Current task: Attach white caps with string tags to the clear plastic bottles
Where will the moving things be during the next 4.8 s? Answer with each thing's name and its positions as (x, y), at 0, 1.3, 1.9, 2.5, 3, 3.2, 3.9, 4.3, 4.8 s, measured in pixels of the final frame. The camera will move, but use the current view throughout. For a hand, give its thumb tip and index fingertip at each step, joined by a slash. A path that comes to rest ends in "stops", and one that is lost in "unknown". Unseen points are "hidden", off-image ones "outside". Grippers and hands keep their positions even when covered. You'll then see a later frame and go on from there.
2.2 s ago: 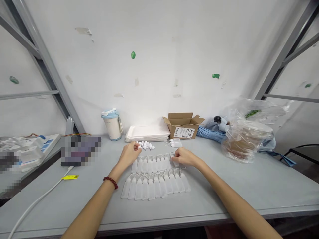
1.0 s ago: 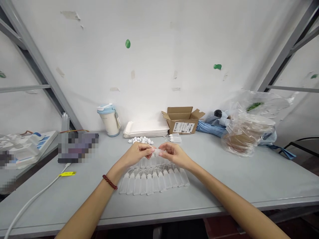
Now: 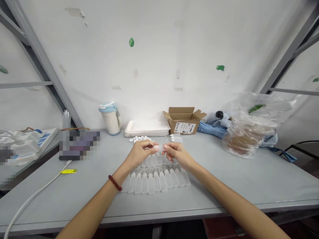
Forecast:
clear plastic dropper bottle: (161, 149) (165, 149) (162, 146) (162, 147) (164, 149) (164, 147) (168, 154) (162, 148) (178, 139)
white cap with string tag: (157, 148) (160, 150) (155, 147) (156, 147) (158, 150) (158, 148) (160, 152) (157, 149) (171, 138)
left hand: (160, 149)/(159, 147) (161, 148)/(159, 156) (159, 147)/(157, 151) (158, 144)/(156, 156) (161, 150)/(157, 153) (160, 145)/(158, 154) (162, 154)/(163, 155) (160, 146)/(158, 155) (130, 131)/(131, 128)
right hand: (164, 146)/(162, 151) (167, 139)/(165, 147) (165, 146)/(163, 145) (165, 145)/(165, 149) (166, 143)/(169, 152) (168, 141)/(168, 150) (166, 144)/(171, 154) (165, 145)/(163, 144) (177, 140)/(177, 138)

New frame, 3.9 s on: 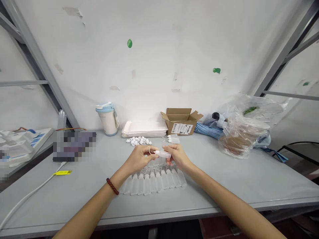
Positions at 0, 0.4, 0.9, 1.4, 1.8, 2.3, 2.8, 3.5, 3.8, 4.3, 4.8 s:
clear plastic dropper bottle: (164, 155) (159, 149) (175, 140) (176, 144) hidden hidden hidden hidden hidden hidden hidden
clear plastic dropper bottle: hidden hidden (165, 158) (165, 158) (165, 158) (164, 157) (157, 149) (158, 150) (158, 150) (161, 150) (161, 150)
white cap with string tag: (157, 153) (153, 150) (168, 139) (171, 144) hidden hidden hidden hidden hidden hidden hidden
white cap with string tag: hidden hidden hidden hidden (135, 144) (136, 144) (152, 146) (153, 149) (153, 150) (156, 150) (155, 151)
left hand: (159, 155)/(160, 156) (157, 147)/(155, 155) (127, 132)/(128, 129) (136, 145)/(140, 144) (137, 146)/(139, 146) (138, 145)/(138, 144) (152, 148)/(152, 147) (154, 149)/(152, 152) (155, 150)/(153, 152) (156, 148)/(155, 152) (158, 152)/(157, 155)
right hand: (162, 145)/(167, 155) (162, 145)/(160, 145) (174, 141)/(174, 139) (180, 146)/(177, 143) (167, 152)/(171, 156) (166, 152)/(171, 155) (157, 151)/(157, 152) (159, 151)/(158, 149) (160, 150)/(159, 151) (162, 145)/(165, 153) (163, 143)/(171, 152)

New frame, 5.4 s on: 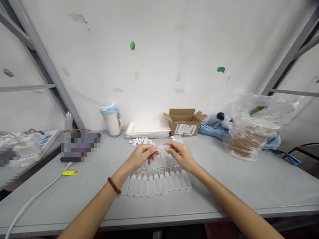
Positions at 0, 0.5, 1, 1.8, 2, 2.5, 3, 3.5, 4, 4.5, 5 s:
clear plastic dropper bottle: (162, 148) (163, 148) (163, 150) (162, 151) (163, 148) (181, 137) (180, 145) (179, 147) (180, 148) stops
clear plastic dropper bottle: (164, 161) (164, 161) (164, 161) (164, 161) (164, 161) (164, 161) (164, 161) (164, 161) (164, 161) (163, 161) (164, 150)
white cap with string tag: (157, 149) (158, 148) (157, 150) (156, 151) (158, 148) (175, 136) (174, 145) (173, 147) (174, 148) (174, 149) hidden
white cap with string tag: hidden hidden hidden hidden hidden hidden hidden (136, 145) (137, 142) (140, 143) (149, 143)
left hand: (158, 146)/(155, 158) (158, 147)/(159, 156) (158, 147)/(156, 158) (159, 153)/(159, 157) (157, 149)/(157, 151) (131, 143)/(133, 145) (136, 145)/(136, 145) (136, 147)/(137, 146) (136, 144)/(137, 140) (140, 144)/(142, 142) (150, 145)/(151, 142)
right hand: (166, 148)/(163, 148) (167, 147)/(165, 149) (166, 149)/(164, 151) (165, 147)/(171, 156) (167, 144)/(169, 151) (183, 138)/(185, 138) (187, 148)/(186, 145) (183, 151)/(183, 148) (169, 153)/(167, 153) (163, 161)/(163, 165) (165, 155)/(161, 152)

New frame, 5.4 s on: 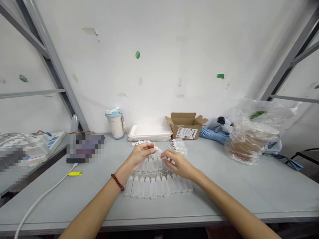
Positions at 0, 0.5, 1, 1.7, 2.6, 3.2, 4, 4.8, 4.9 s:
left hand: (156, 149)/(156, 147) (157, 151)/(157, 148) (157, 151)/(157, 146) (158, 152)/(158, 149) (159, 149)/(158, 151) (161, 151)/(157, 161) (161, 149)/(159, 161) (160, 149)/(156, 160) (160, 148)/(155, 160)
right hand: (165, 159)/(160, 160) (166, 157)/(162, 159) (164, 158)/(165, 159) (166, 153)/(168, 154) (165, 155)/(167, 152) (165, 154)/(167, 154) (168, 151)/(170, 153) (166, 153)/(164, 153) (167, 153)/(163, 152)

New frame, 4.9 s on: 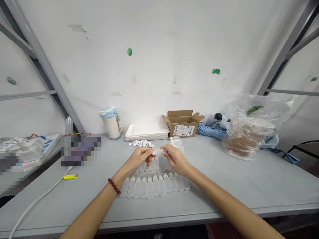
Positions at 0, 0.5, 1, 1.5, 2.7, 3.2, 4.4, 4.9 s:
clear plastic dropper bottle: (159, 152) (161, 154) (178, 137) (177, 138) (179, 139) (176, 139) stops
clear plastic dropper bottle: (157, 164) (157, 164) (157, 164) (157, 164) (157, 164) (157, 164) (161, 151) (156, 153)
white cap with string tag: (154, 153) (157, 154) (172, 136) (171, 139) (173, 139) (171, 140) stops
white cap with string tag: hidden hidden hidden hidden (132, 145) (131, 147) (146, 147) (151, 149)
left hand: (156, 147)/(151, 159) (158, 153)/(153, 160) (134, 144)/(137, 144) (131, 147)/(135, 143) (130, 148)/(133, 146) (131, 149)/(134, 146) (148, 148)/(147, 145) (152, 150)/(151, 145)
right hand: (163, 152)/(159, 151) (163, 149)/(164, 155) (178, 138)/(177, 134) (183, 138)/(179, 134) (185, 140)/(182, 135) (183, 140)/(180, 136) (161, 156)/(158, 157) (160, 158)/(155, 160)

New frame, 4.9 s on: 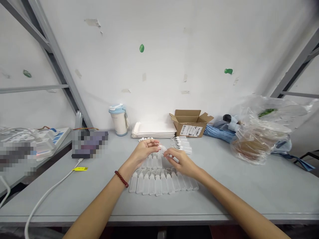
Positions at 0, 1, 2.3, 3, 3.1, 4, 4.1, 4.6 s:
white cap with string tag: (159, 147) (162, 151) (162, 154) stops
left hand: (161, 149)/(160, 144) (164, 152)/(161, 147) (166, 149)/(162, 148) (166, 154)/(160, 151) (166, 157)/(159, 151) (167, 153)/(163, 160) (167, 155)/(165, 158) (166, 149)/(164, 160)
right hand: (168, 158)/(164, 159) (170, 150)/(170, 154) (169, 150)/(171, 153) stops

